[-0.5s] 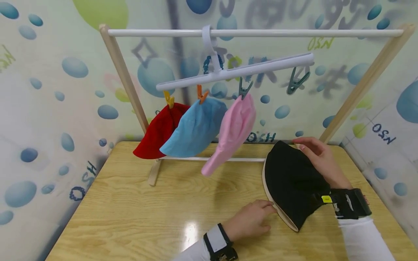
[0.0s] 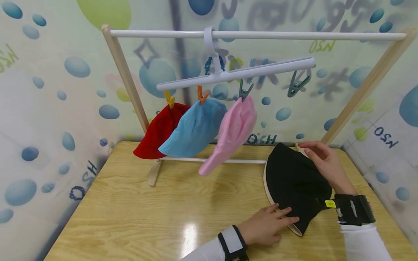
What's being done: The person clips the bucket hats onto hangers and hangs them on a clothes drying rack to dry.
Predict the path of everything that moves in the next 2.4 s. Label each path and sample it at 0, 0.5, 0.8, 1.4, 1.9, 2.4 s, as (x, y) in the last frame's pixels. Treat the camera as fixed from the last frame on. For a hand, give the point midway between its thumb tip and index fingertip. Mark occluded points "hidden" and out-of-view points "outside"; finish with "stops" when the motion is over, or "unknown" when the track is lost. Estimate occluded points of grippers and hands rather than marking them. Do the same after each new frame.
black bucket hat: (297, 186) (288, 188) (274, 188) (264, 186) (264, 185) (259, 188)
left hand: (287, 227) (262, 226) (239, 217) (229, 202) (259, 214) (251, 218)
right hand: (300, 147) (300, 149) (298, 151) (294, 149) (297, 129) (310, 82)

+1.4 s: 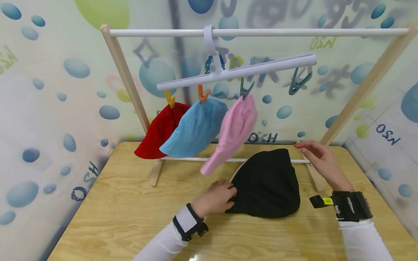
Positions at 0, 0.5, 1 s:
left hand: (231, 201) (261, 213) (253, 217)
right hand: (296, 147) (298, 127) (311, 79)

